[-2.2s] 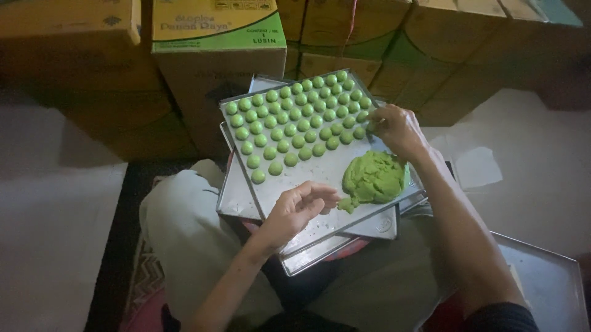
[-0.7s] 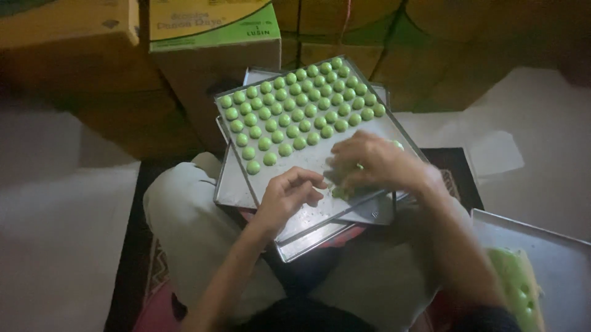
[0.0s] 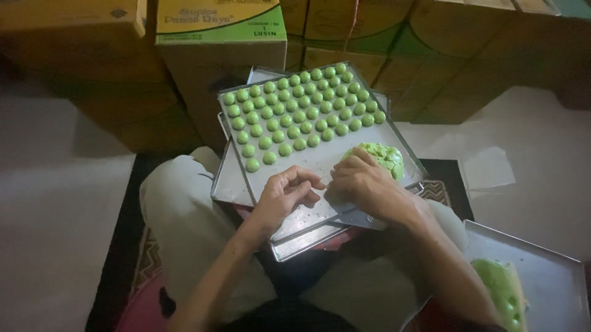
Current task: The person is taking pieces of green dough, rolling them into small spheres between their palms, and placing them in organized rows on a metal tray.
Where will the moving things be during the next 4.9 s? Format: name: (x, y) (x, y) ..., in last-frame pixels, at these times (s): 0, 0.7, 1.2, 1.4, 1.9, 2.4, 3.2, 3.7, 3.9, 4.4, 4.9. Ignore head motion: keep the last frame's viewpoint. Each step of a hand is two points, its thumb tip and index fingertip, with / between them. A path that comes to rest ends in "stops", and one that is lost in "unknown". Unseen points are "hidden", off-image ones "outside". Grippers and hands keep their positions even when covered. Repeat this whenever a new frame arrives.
left hand: (308, 184)/(319, 181) (309, 184)/(320, 181) (311, 186)/(321, 183) (322, 182)/(334, 177) (355, 173)/(365, 149) (357, 163)/(362, 140) (347, 148)/(354, 141) (350, 150)/(362, 143) (347, 154)/(355, 147) (340, 148)/(354, 148) (343, 145)/(362, 152)
right hand: (336, 194)/(332, 197) (360, 175)/(354, 158) (366, 163)/(358, 159) (366, 161)/(361, 156) (367, 161)/(363, 162) (361, 160)/(363, 148) (345, 167)/(341, 142) (354, 159)/(351, 147) (349, 162)/(343, 150) (342, 168)/(342, 141) (343, 165)/(340, 144)

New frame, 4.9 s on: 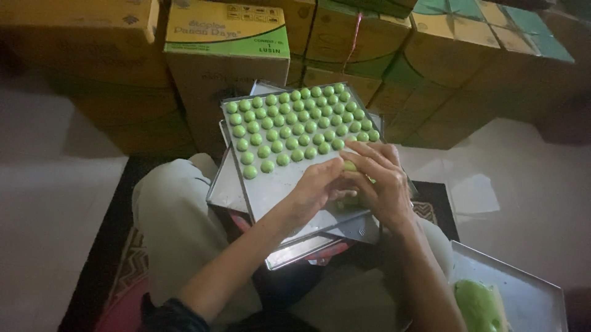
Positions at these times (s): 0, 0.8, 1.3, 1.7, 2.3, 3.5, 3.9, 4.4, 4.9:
small green dough ball: (350, 167) (351, 171) hidden hidden hidden hidden (322, 176) (341, 172) (344, 172)
left hand: (343, 155)/(360, 164) (346, 161)/(365, 169) (295, 128)/(343, 126) (286, 126)/(336, 125) (290, 120)/(324, 131) (294, 133)/(335, 135) (305, 135)/(341, 138) (330, 150)/(353, 171) (337, 160)/(346, 177)
right hand: (342, 174)/(340, 154) (346, 171)/(342, 158) (329, 190)/(319, 159) (321, 192)/(315, 151) (311, 206)/(295, 179) (329, 188)/(313, 168) (318, 187)/(316, 163) (328, 180)/(338, 159) (325, 188)/(338, 155)

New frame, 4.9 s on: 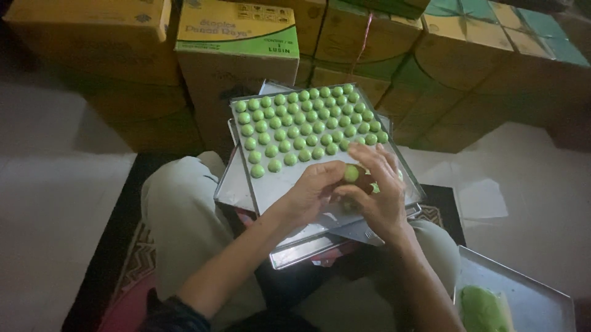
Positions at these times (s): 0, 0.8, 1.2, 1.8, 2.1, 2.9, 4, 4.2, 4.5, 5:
small green dough ball: (351, 173) (345, 172) (321, 179) (321, 180) (342, 168) (345, 174) (275, 191) (273, 190) (269, 190) (266, 183)
left hand: (344, 161)/(353, 179) (322, 147)/(356, 155) (298, 132)/(341, 133) (301, 139)/(341, 139) (328, 156)/(345, 163) (335, 157)/(352, 182) (194, 152)/(222, 141) (196, 153)/(223, 143) (196, 152)/(224, 143) (223, 152)/(246, 145)
right hand: (331, 189)/(345, 157) (331, 183)/(338, 163) (328, 197)/(316, 166) (322, 193)/(313, 168) (332, 179)/(338, 160) (329, 186)/(339, 163) (267, 198)/(257, 179) (268, 197)/(256, 181) (267, 199)/(255, 183) (372, 169)/(371, 158)

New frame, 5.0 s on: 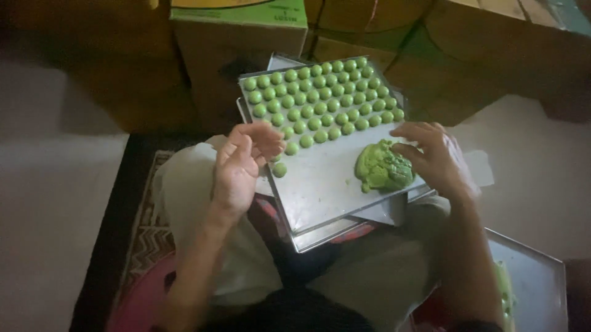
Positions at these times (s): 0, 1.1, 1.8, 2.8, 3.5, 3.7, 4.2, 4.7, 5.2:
small green dough ball: hidden (430, 141) (375, 156) (376, 153) (372, 153) (370, 153) (373, 151) (375, 149) (353, 149)
left hand: (243, 135)/(266, 127) (339, 179)/(349, 174) (378, 160)/(369, 151) (373, 153)/(377, 142) (367, 148)/(374, 142) (366, 146)/(372, 144) (383, 145)/(391, 155) (365, 143)/(377, 154) (323, 114)/(368, 112)
right hand: (395, 150)/(393, 138) (437, 142)/(435, 132) (378, 158)/(375, 150) (387, 156)/(386, 145) (392, 150)/(392, 146) (397, 143)/(397, 136) (378, 160)/(378, 144) (373, 163)/(373, 133) (358, 189)/(346, 146)

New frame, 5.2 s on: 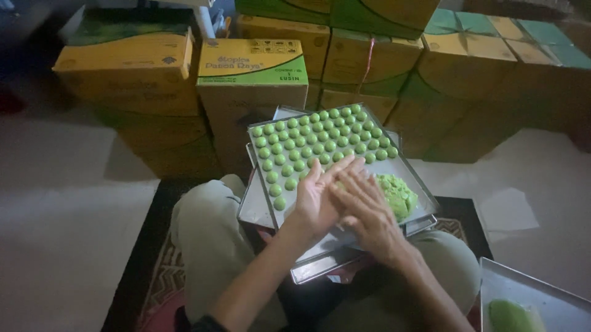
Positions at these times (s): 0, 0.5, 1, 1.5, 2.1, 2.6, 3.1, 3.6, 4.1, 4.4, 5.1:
small green dough ball: (339, 186) hidden hidden hidden hidden hidden (351, 189) (352, 192) (354, 193) (351, 193) hidden
left hand: (312, 157)/(352, 153) (302, 155)/(345, 150) (309, 163)/(352, 159) (292, 151)/(339, 144) (312, 153)/(353, 158) (295, 154)/(331, 149) (345, 173)/(351, 177) (350, 184)/(354, 192) (351, 179)/(368, 200) (345, 183)/(359, 198) (290, 150)/(329, 143)
right hand: (341, 222)/(331, 184) (342, 236)/(315, 210) (327, 228)/(317, 191) (332, 220)/(328, 186) (333, 224)/(321, 189) (346, 221)/(325, 199) (340, 200)/(345, 179) (337, 211)/(345, 175) (339, 204)/(347, 183) (340, 206)/(343, 181) (334, 219)/(324, 187)

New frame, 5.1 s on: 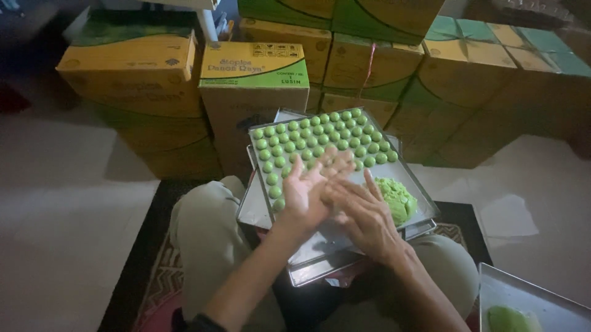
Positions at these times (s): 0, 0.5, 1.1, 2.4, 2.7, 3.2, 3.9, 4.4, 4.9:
small green dough ball: hidden hidden (345, 195) (319, 197) (302, 202) (300, 201) stops
left hand: (293, 151)/(332, 145) (305, 158)/(340, 158) (318, 165)/(349, 165) (337, 248)/(347, 246) (335, 250)/(345, 248) (336, 250)/(345, 247) (335, 247)/(343, 246) (345, 248)/(353, 245) (360, 245)/(371, 242)
right hand: (335, 219)/(326, 188) (329, 229)/(312, 201) (336, 204)/(339, 184) (314, 203)/(307, 188) (298, 206)/(294, 192) (292, 207)/(293, 193) (351, 175)/(351, 165) (384, 184)/(383, 180) (387, 187)/(386, 181)

